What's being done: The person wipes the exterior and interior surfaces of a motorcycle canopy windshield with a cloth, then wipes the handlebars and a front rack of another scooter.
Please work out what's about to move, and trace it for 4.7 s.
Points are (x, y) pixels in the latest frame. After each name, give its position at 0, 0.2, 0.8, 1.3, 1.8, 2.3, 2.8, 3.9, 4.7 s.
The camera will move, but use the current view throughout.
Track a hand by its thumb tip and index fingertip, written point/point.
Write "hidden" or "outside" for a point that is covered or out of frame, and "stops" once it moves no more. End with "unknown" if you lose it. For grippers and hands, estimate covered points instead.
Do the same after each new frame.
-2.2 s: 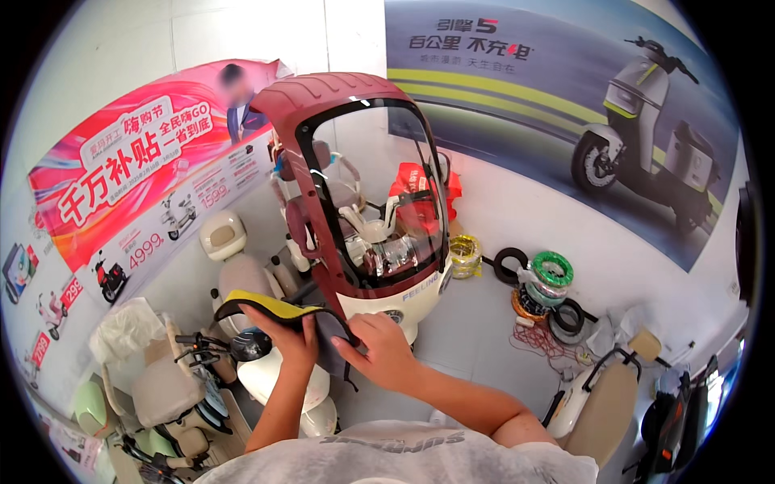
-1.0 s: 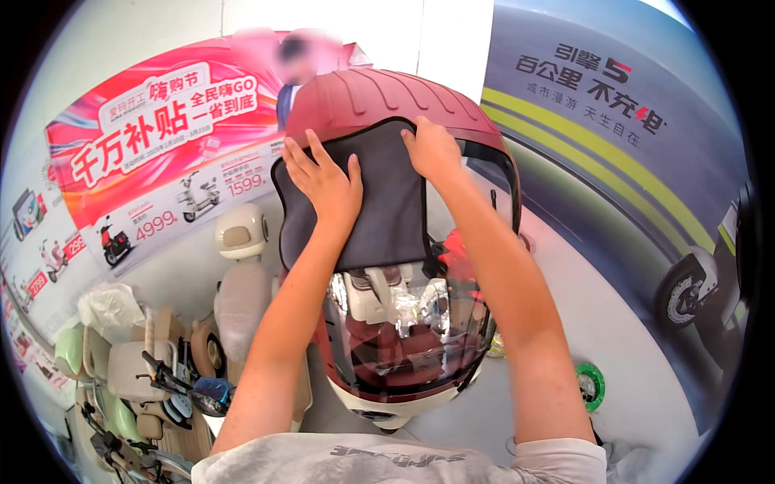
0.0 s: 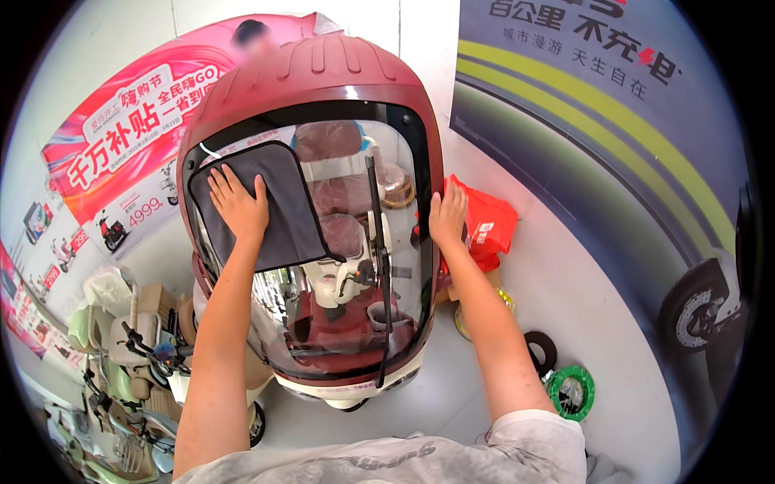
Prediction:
gray and yellow cleaning cloth: (260, 206) (257, 212) (267, 159) (372, 132) (349, 137) (264, 162) (216, 202) (281, 199) (369, 162)
black windshield wiper: (379, 242) (379, 242) (379, 242) (379, 242) (379, 242) (379, 242) (379, 242) (376, 241) (405, 244)
left hand: (259, 177)/(223, 165) (254, 180)/(220, 167) (269, 113)/(230, 111) (421, 126)/(409, 96) (372, 111)/(363, 81) (262, 126)/(240, 106) (202, 176)/(179, 164) (309, 162)/(248, 152) (422, 186)/(412, 139)
right hand: (435, 193)/(451, 182) (436, 163)/(446, 163) (412, 180)/(427, 174) (410, 178)/(424, 171) (422, 177)/(433, 170) (432, 176)/(443, 171) (438, 177)/(445, 170) (359, 245)/(375, 240) (387, 263)/(398, 258)

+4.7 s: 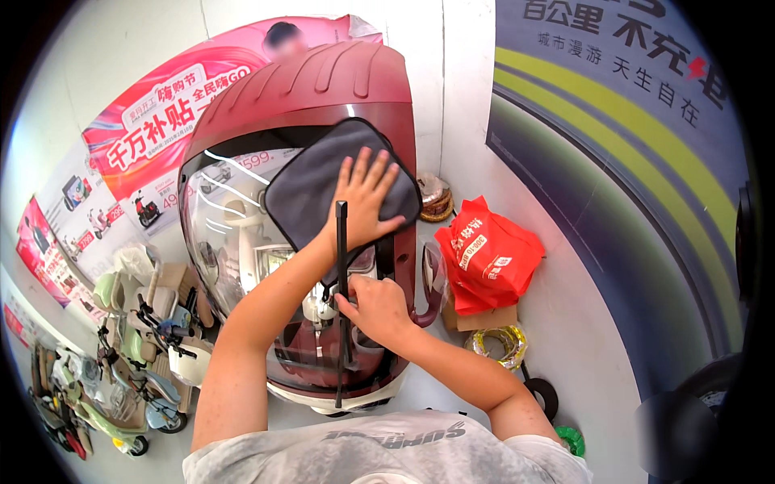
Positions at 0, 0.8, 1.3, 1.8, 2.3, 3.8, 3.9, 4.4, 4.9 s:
gray and yellow cleaning cloth: (341, 188) (234, 247) (224, 284) (254, 299) (274, 275) (235, 309) (239, 319) (253, 339) (329, 291)
left hand: (402, 218)/(392, 164) (265, 234)/(228, 200) (221, 263)/(203, 254) (277, 275)/(226, 266) (318, 251)/(258, 226) (227, 283)/(205, 278) (227, 295)/(213, 295) (264, 317)/(232, 310) (384, 308)/(389, 281)
right hand: (339, 298)/(354, 296) (356, 269)/(372, 267) (403, 222)/(409, 196) (392, 221)/(398, 193) (345, 261)/(364, 259) (362, 250)/(378, 249) (361, 251)/(379, 250) (362, 262)/(380, 258) (339, 300)/(358, 294)

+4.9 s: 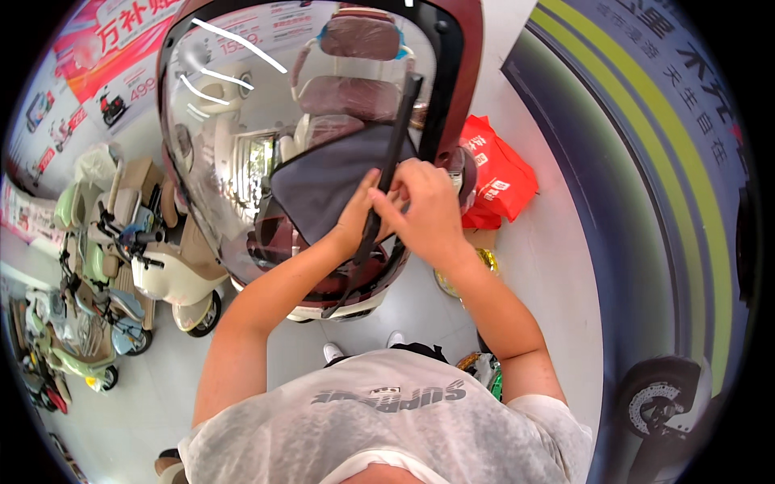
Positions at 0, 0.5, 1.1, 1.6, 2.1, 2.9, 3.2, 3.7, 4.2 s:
gray and yellow cleaning cloth: (339, 184) (339, 216) (245, 234) (248, 264) (289, 239) (330, 234) (286, 247) (265, 274) (299, 259)
black windshield wiper: (384, 184) (395, 186) (387, 178) (385, 172) (394, 174) (395, 194) (397, 182) (393, 166) (366, 105)
left hand: (400, 211)/(413, 181) (383, 251)/(400, 231) (274, 219)/(240, 192) (232, 243)/(217, 244) (339, 245)/(321, 212) (362, 265)/(383, 252) (323, 259)/(316, 222) (263, 255)/(237, 257) (310, 262)/(286, 245)
right hand: (374, 196)/(400, 191) (379, 203)/(409, 201) (407, 153)/(425, 159) (402, 158)/(424, 155) (391, 191)/(413, 185) (388, 215)/(411, 206) (405, 184)/(425, 180) (405, 161)/(424, 158) (475, 223)/(481, 207)

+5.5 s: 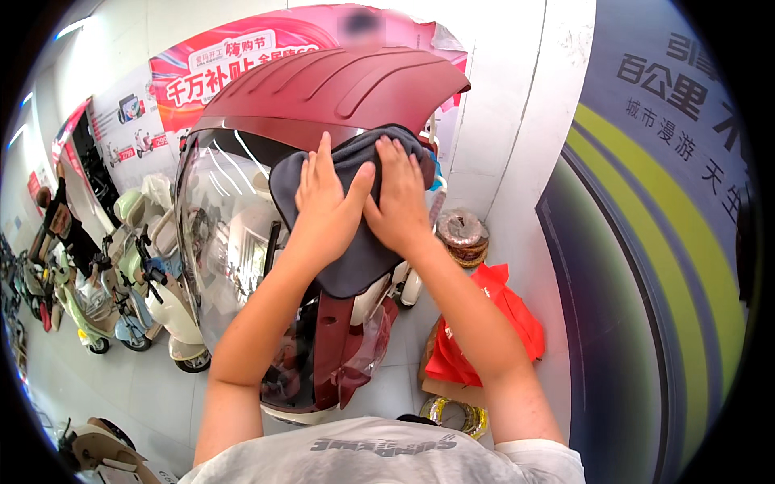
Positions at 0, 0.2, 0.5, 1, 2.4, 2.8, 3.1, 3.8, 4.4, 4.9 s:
gray and yellow cleaning cloth: (354, 206) (370, 172) (374, 143) (410, 102) (458, 82) (429, 73) (403, 80) (342, 103) (353, 86) (394, 63)
left hand: (371, 169)/(322, 138) (365, 207)/(343, 150) (342, 179)/(309, 130) (343, 147)/(316, 106) (364, 130)/(320, 96) (360, 136)/(325, 99) (370, 129)/(346, 110) (360, 237)/(342, 175) (359, 245)/(340, 182) (351, 257)/(326, 194)
right hand: (362, 187)/(384, 141) (383, 153)/(399, 112) (364, 115)/(400, 82) (396, 71)/(413, 63) (442, 64)/(432, 68) (407, 50)/(398, 51) (382, 61)/(374, 54) (289, 100)/(301, 67) (313, 64)/(320, 55) (372, 47)/(368, 54)

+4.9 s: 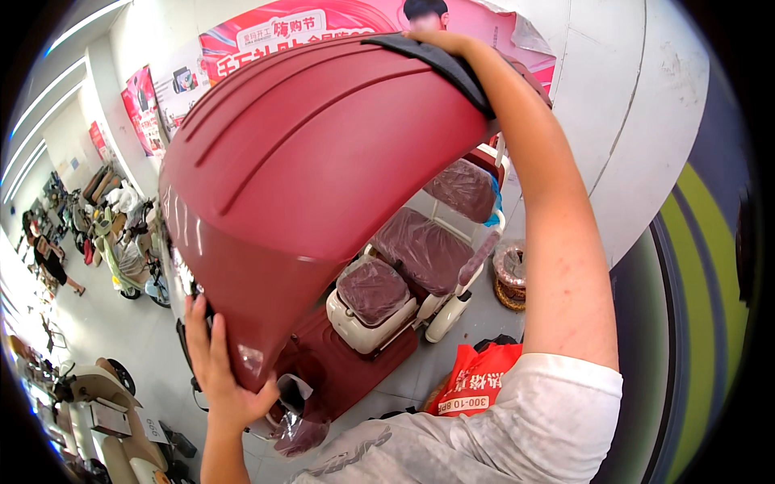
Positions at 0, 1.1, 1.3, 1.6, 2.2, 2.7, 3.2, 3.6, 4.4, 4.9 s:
gray and yellow cleaning cloth: (436, 60) (487, 55) (487, 56) (490, 70) (479, 86) (383, 123) (451, 105) (413, 107) (258, 166) (208, 211)
left hand: (265, 369)/(218, 309) (256, 396)/(181, 345) (253, 394)/(177, 342) (244, 388)/(178, 335) (279, 359)/(236, 299) (247, 458)/(237, 443) outside (175, 453)/(172, 450) (149, 347)/(146, 345) (143, 287)/(148, 283)
right hand: (400, 37)/(401, 46) (472, 39)/(464, 39) (474, 42)/(466, 42) (471, 49)/(461, 48) (457, 46)/(450, 46) (335, 85)/(355, 53) (406, 65)/(427, 42) (359, 65)/(396, 40) (240, 134)/(255, 96) (206, 183)/(207, 150)

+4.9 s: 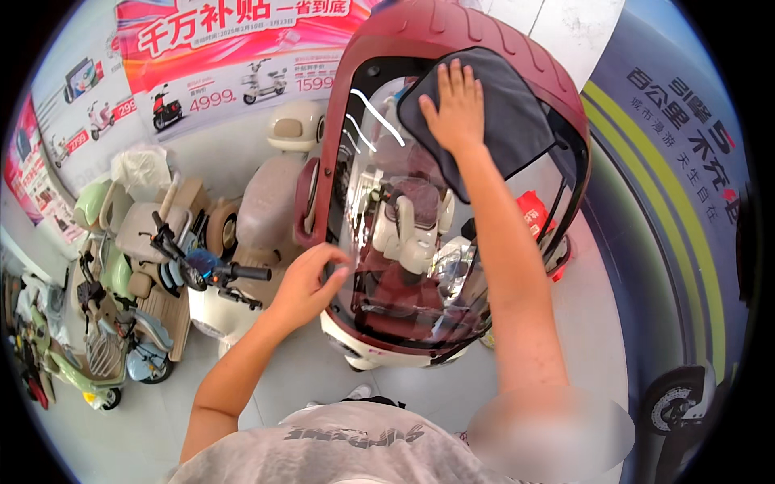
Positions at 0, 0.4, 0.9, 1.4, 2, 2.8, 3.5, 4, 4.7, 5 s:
gray and yellow cleaning cloth: (476, 119) (468, 107) (462, 69) (445, 73) (425, 61) (443, 26) (388, 9) (387, 26) (371, 152) (358, 198)
left hand: (345, 272)/(344, 262) (426, 156)/(422, 144) (428, 60)/(426, 35) (436, 48)/(437, 38) (423, 33)/(408, 10) (453, 10)/(451, 14) (428, 10)/(436, 13) (425, 12)/(429, 9) (364, 157)/(345, 118) (351, 206)/(326, 174)
right hand: (423, 98)/(443, 65) (407, 101)/(420, 61) (398, 67)/(402, 38) (397, 85)/(395, 62) (513, 99)/(530, 80) (513, 102)/(527, 84) (515, 101)/(528, 81) (506, 89)/(524, 72) (505, 82)/(521, 66) (513, 85)/(526, 68)

